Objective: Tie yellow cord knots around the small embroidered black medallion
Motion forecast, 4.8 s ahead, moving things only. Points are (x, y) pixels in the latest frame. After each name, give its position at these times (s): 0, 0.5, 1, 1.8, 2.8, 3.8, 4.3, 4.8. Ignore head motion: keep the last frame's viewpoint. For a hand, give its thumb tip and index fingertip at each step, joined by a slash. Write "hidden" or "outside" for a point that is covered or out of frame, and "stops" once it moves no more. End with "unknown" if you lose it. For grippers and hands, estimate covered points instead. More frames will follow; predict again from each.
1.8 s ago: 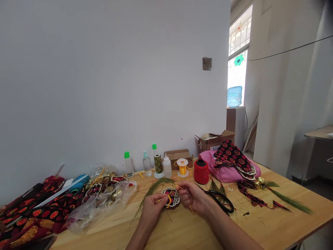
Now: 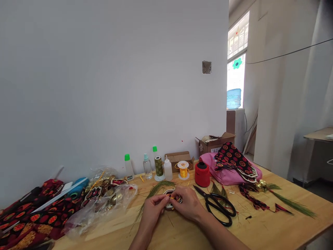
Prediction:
yellow cord: (171, 198) (170, 199) (170, 199) (173, 204) (179, 199) (172, 197) (175, 203) (174, 202)
left hand: (170, 197)/(170, 197) (169, 197)/(169, 196) (170, 197)/(169, 195) (172, 199)/(172, 199) (176, 205)/(177, 204) (176, 201)/(180, 202) (176, 203)/(179, 203) (175, 201)/(177, 199)
right hand: (173, 198)/(172, 200) (171, 199)/(169, 200) (172, 199)/(170, 200) (172, 195)/(172, 199) (186, 175)/(188, 179) (173, 198)/(173, 196) (177, 203)/(173, 203) (177, 199)/(174, 199)

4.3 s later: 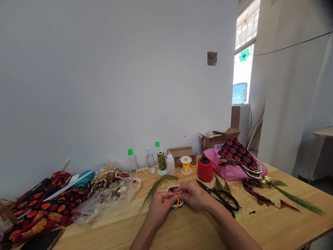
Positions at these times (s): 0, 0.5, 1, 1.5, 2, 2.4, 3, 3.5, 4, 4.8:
right hand: (180, 196)/(175, 196) (179, 192)/(176, 193) (178, 192)/(174, 194) (178, 190)/(176, 193) (177, 193)/(175, 195) (176, 193)/(175, 195) (176, 191)/(175, 194) stops

